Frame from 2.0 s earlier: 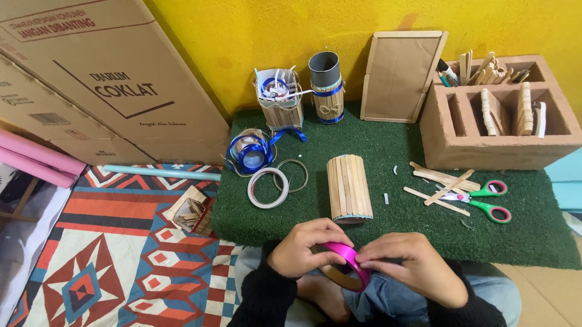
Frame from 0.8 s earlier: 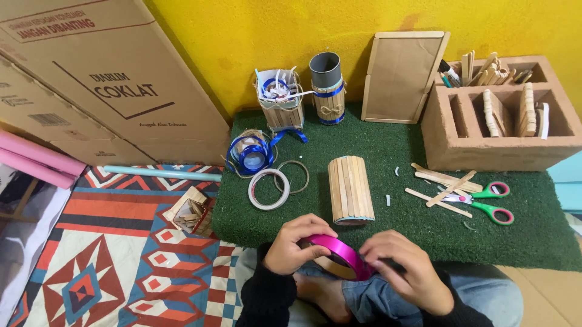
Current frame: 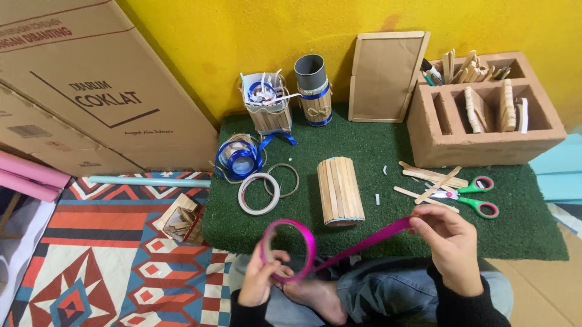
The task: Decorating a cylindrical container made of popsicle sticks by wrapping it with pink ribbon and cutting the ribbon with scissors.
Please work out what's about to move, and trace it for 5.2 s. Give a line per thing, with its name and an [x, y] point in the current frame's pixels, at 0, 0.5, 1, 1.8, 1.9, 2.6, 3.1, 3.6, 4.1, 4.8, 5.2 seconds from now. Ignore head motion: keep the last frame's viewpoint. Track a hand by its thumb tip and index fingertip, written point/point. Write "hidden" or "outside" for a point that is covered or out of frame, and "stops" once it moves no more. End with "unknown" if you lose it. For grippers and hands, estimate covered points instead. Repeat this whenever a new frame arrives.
pink ribbon roll: [287, 251] [224, 264] [251, 251] [248, 248] [248, 248] [244, 208] [261, 158] [292, 157] stops
popsicle stick cylinder with pink lining: [340, 191] [340, 191] [340, 191] [350, 182] [351, 159] [343, 141] stops
green-handled scissors: [464, 195] [464, 195] [464, 195] [464, 195] [464, 195] [464, 195] [464, 195] [464, 195] [465, 197] [531, 228] [373, 313]
left hand: [281, 262]/[273, 233] [242, 262]/[241, 249] [284, 242]/[277, 243] [281, 243]/[274, 244] [281, 243]/[273, 244] [281, 207]/[276, 204] [293, 174]/[294, 163] [307, 182]/[298, 161] [301, 265]/[299, 256] [307, 283]/[314, 280] [304, 282]/[312, 282]
right hand: [413, 221]/[415, 213] [407, 230]/[417, 224] [407, 213]/[410, 199] [347, 186]/[366, 143] [344, 173]/[374, 116] [378, 214]/[377, 197] [392, 241]/[406, 232] [410, 247]/[410, 247] [493, 213]/[477, 189] [526, 249]/[542, 231] outside/[361, 305]

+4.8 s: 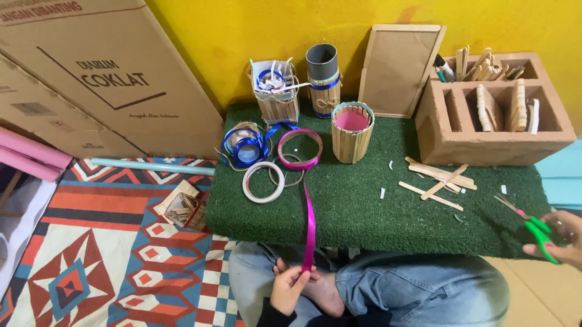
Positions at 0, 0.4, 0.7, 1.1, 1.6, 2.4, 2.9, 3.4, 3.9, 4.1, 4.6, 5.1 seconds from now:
green-handled scissors: [533, 226] [373, 302] [342, 281] [340, 277] [341, 276] [339, 276] [340, 275] [341, 274] [350, 273] [364, 267] [371, 284] [369, 287]
short pink ribbon piece: hidden hidden hidden hidden hidden hidden hidden [308, 265] [295, 208] [295, 204] [295, 196] [295, 196]
left hand: [308, 272]/[315, 269] [305, 271]/[313, 271] [314, 262]/[317, 264] [317, 261]/[320, 262] [317, 258]/[319, 259] [322, 258]/[322, 260] [322, 256]/[325, 260] [321, 258]/[321, 262] [291, 207]/[297, 198] [307, 200]/[310, 194] [356, 262]/[349, 242] [338, 231]/[336, 232]
right hand: [526, 247]/[543, 230] outside/[361, 294] [337, 311]/[334, 278] [332, 307]/[336, 282] [329, 300]/[342, 284] [330, 304]/[329, 277] [328, 299]/[346, 282] [328, 298]/[343, 283] [339, 293]/[349, 260] [351, 282]/[366, 253] [364, 321]/[360, 290] [396, 321]/[363, 309]

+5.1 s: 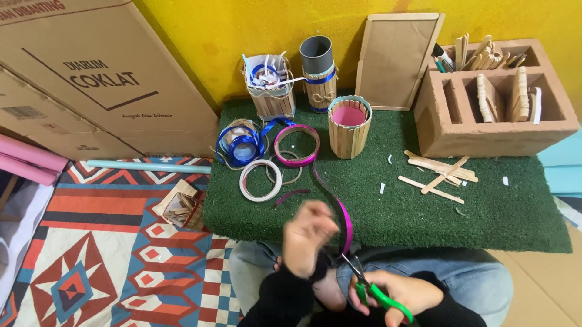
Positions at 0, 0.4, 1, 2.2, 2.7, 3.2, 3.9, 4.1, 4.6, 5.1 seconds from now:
green-handled scissors: [368, 288] [379, 277] [375, 267] [377, 225] [375, 220] stops
left hand: [336, 229]/[334, 231] [364, 237]/[365, 231] [364, 232]/[365, 238] [365, 196]/[368, 200] [365, 198]/[366, 199] [361, 199]/[361, 200] [361, 188]/[361, 186] [366, 191]/[370, 190] [364, 192]/[365, 196] [361, 191]/[365, 194]
right hand: [396, 323]/[363, 309] [415, 308]/[364, 299] [397, 296]/[361, 288] [405, 245]/[367, 246] [391, 241]/[367, 244] [392, 242]/[365, 245] [397, 239]/[367, 244] stops

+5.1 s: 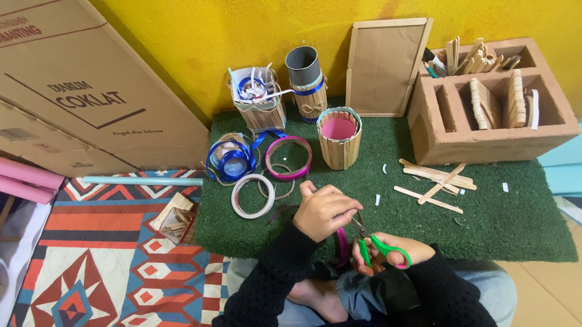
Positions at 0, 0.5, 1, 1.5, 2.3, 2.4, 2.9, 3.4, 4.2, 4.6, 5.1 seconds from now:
green-handled scissors: [369, 240] [369, 240] [369, 242] [368, 241] [370, 243] [372, 244] [413, 255] [396, 195] [394, 200] stops
short pink ribbon piece: [283, 209] [283, 209] [283, 209] [283, 209] [283, 209] [283, 209] [283, 209] [289, 221] hidden hidden [250, 85]
left hand: [355, 206]/[359, 209] [357, 211]/[358, 213] [350, 211]/[360, 215] [356, 215]/[358, 220] [356, 216]/[359, 221] [357, 215]/[361, 219] [336, 200]/[344, 198] [269, 223]/[276, 222] [326, 246]/[327, 247] [245, 139]/[242, 141] [240, 85]/[239, 73]
right hand: [396, 261]/[365, 266] [397, 262]/[366, 267] [397, 262]/[365, 267] [393, 264]/[364, 268] [398, 268]/[367, 269] [402, 267]/[368, 272] [396, 285]/[391, 256] [404, 217]/[413, 196] [343, 262]/[340, 231] [391, 223]/[391, 215] [411, 213]/[411, 208]

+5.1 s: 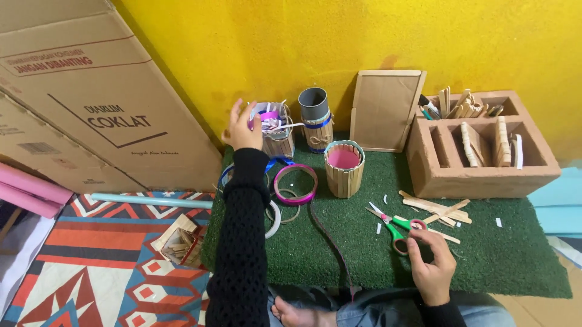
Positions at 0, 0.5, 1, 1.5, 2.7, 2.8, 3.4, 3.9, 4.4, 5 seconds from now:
pink ribbon roll: [296, 184] [296, 184] [296, 184] [296, 184] [296, 184] [297, 184] [305, 182] [306, 185] [306, 185] [306, 192]
left hand: [258, 115]/[258, 105] [266, 143]/[271, 142] [279, 224]/[288, 227] [279, 241]/[286, 242] [301, 212]/[302, 187] [306, 205]/[306, 197] [287, 203]/[295, 183] [325, 220]/[314, 216] [312, 231]/[316, 222] [300, 233]/[307, 230]
right hand: [412, 239]/[412, 234] [415, 240]/[414, 236] [416, 241]/[415, 237] [371, 257]/[370, 253] [312, 253]/[307, 249] [311, 253]/[309, 250] [321, 270]/[319, 267] [324, 284]/[321, 280] [317, 286]/[313, 283] [325, 221]/[310, 204]

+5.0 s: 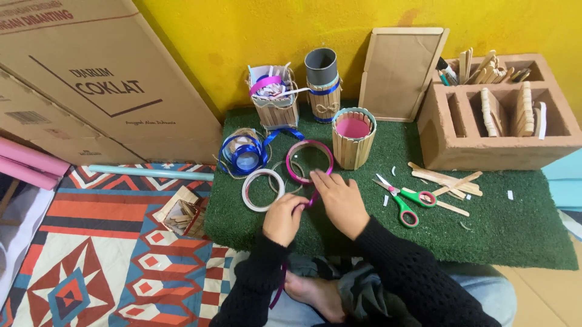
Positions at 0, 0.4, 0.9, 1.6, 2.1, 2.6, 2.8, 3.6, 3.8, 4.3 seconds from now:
pink ribbon roll: [309, 163] [336, 199] [404, 159] [398, 142] stops
green-handled scissors: [402, 196] [402, 196] [402, 196] [402, 196] [402, 196] [402, 196] [402, 196] [402, 196] [396, 199] [424, 193]
left hand: [303, 205]/[309, 202] [280, 227]/[285, 225] [283, 202]/[286, 199] [281, 168]/[280, 167] [283, 157]/[284, 156] [271, 158]/[271, 154] [270, 161]/[270, 157] [272, 158]/[273, 156] [272, 160]/[273, 156] [276, 155]/[276, 153]
right hand: [329, 193]/[313, 175] [333, 230]/[334, 226] [399, 189]/[401, 182] [393, 169]/[396, 160] [395, 169]/[399, 161] [393, 169]/[396, 162] [393, 169]/[396, 163] [387, 186]/[393, 176] [391, 208]/[395, 193] [400, 185]/[400, 166]

